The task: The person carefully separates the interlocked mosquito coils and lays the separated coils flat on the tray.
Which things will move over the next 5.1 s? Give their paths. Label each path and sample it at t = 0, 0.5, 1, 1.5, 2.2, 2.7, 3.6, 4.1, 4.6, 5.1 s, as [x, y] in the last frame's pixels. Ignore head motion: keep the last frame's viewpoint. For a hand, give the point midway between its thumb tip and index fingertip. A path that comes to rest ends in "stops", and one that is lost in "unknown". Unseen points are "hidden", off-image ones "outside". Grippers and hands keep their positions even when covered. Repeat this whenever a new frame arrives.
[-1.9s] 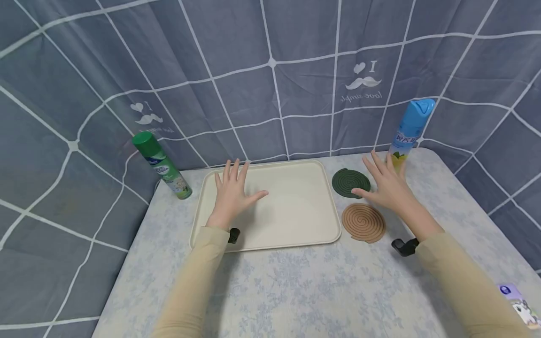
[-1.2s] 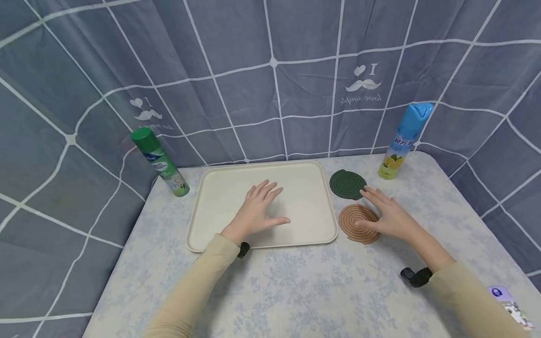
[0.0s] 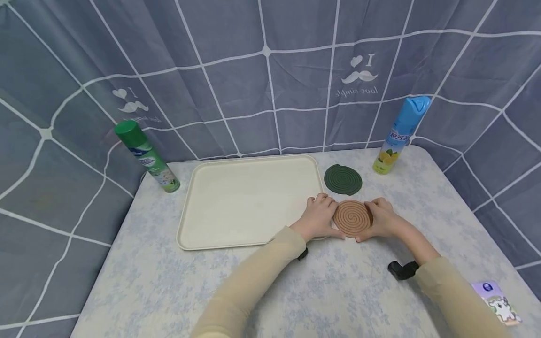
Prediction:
tan spiral mosquito coil: [353, 218] [354, 218] [356, 218] [358, 218] [329, 208] [298, 202] [290, 204] [284, 201] [287, 207] [284, 201]
tan spiral mosquito coil: [354, 218] [355, 218] [358, 218] [360, 218] [330, 208] [300, 202] [292, 204] [286, 201] [289, 206] [286, 201]
left hand: [340, 221] [344, 220] [345, 218] [346, 217] [320, 199] [294, 197] [288, 198] [281, 194] [286, 200] [279, 193]
right hand: [357, 220] [357, 221] [359, 213] [358, 210] [330, 202] [300, 200] [305, 196] [302, 198] [299, 199] [297, 196]

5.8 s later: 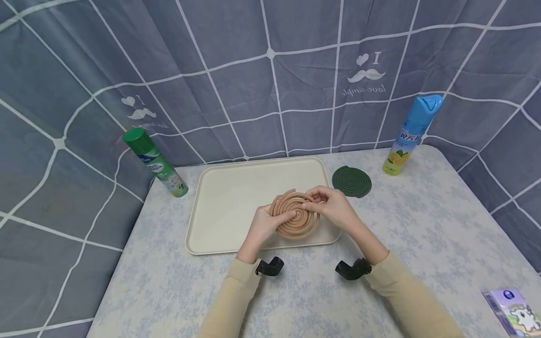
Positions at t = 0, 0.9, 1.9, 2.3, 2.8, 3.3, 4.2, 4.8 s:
tan spiral mosquito coil: [295, 214] [294, 213] [295, 214] [289, 202] [290, 214] [288, 236] [290, 222] [289, 221]
tan spiral mosquito coil: [298, 214] [296, 212] [298, 213] [292, 201] [294, 212] [292, 234] [293, 221] [292, 219]
left hand: [292, 209] [286, 204] [289, 211] [279, 199] [275, 195] [288, 216] [277, 207] [275, 206]
right hand: [300, 202] [297, 200] [295, 202] [296, 204] [299, 213] [296, 231] [299, 210] [298, 208]

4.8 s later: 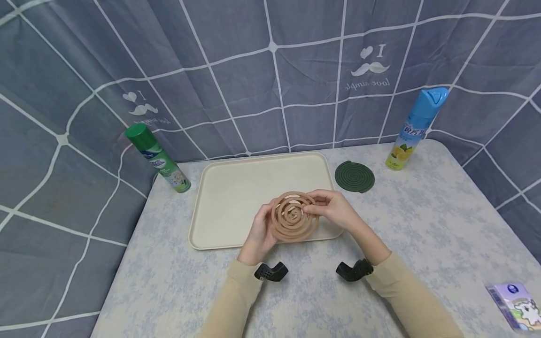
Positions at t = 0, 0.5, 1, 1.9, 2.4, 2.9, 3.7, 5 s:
tan spiral mosquito coil: [292, 217] [288, 210] [283, 207] [268, 205] [258, 210] [261, 216] stops
tan spiral mosquito coil: [294, 215] [293, 206] [290, 203] [301, 198] [311, 204] [312, 208] [314, 210] [313, 214]
left hand: [278, 202] [273, 199] [268, 197] [254, 195] [244, 198] [249, 202] [261, 217] [257, 207]
right hand: [300, 204] [302, 200] [298, 199] [310, 186] [315, 189] [316, 194] [317, 196] [316, 200]

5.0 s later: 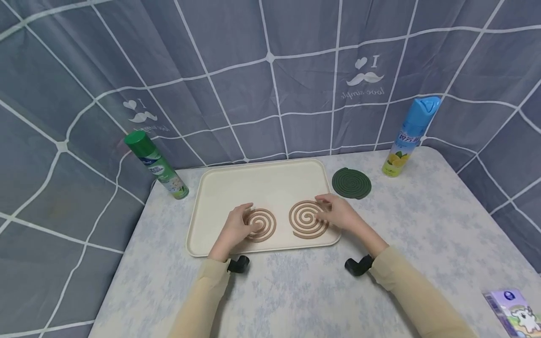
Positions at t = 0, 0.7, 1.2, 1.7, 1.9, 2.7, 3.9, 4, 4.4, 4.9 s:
green double mosquito coil: [351, 183] [349, 182] [350, 183] [350, 183] [351, 182] [336, 181] [303, 199] [303, 200] [304, 205] [299, 205]
left hand: [255, 213] [317, 185] [336, 183] [337, 186] [337, 185] [330, 177] [298, 192] [299, 195] [302, 199] [296, 198]
right hand: [313, 206] [355, 176] [360, 180] [361, 179] [362, 177] [342, 176] [311, 192] [316, 188] [317, 195] [315, 198]

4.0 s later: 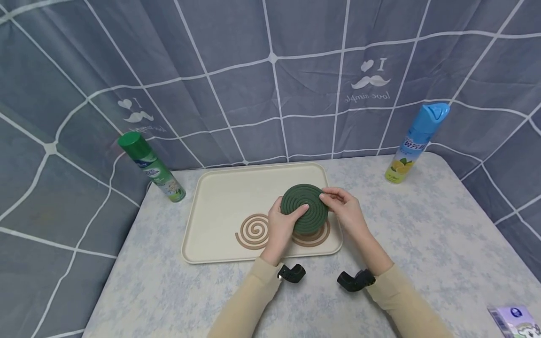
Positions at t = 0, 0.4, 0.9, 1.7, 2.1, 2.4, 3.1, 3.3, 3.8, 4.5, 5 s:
green double mosquito coil: [304, 207] [305, 213] [300, 212] [301, 215] [296, 213] [296, 215] [296, 213] [295, 213] [298, 217] [295, 210] [296, 221]
left hand: [300, 202] [304, 206] [297, 204] [301, 212] [292, 208] [292, 211] [290, 210] [290, 211] [293, 213] [289, 209] [292, 217]
right hand: [318, 195] [319, 201] [317, 204] [312, 207] [309, 209] [307, 210] [306, 208] [306, 209] [304, 209] [305, 210] [305, 217]

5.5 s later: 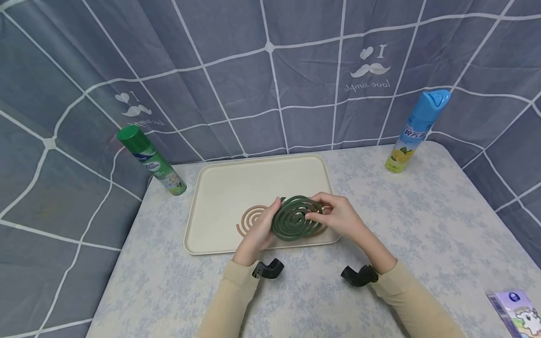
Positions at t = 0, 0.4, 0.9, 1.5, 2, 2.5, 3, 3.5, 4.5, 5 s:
left hand: [283, 203] [278, 202] [272, 202] [281, 208] [276, 203] [278, 209] [275, 206] [276, 209] [274, 205] [271, 203]

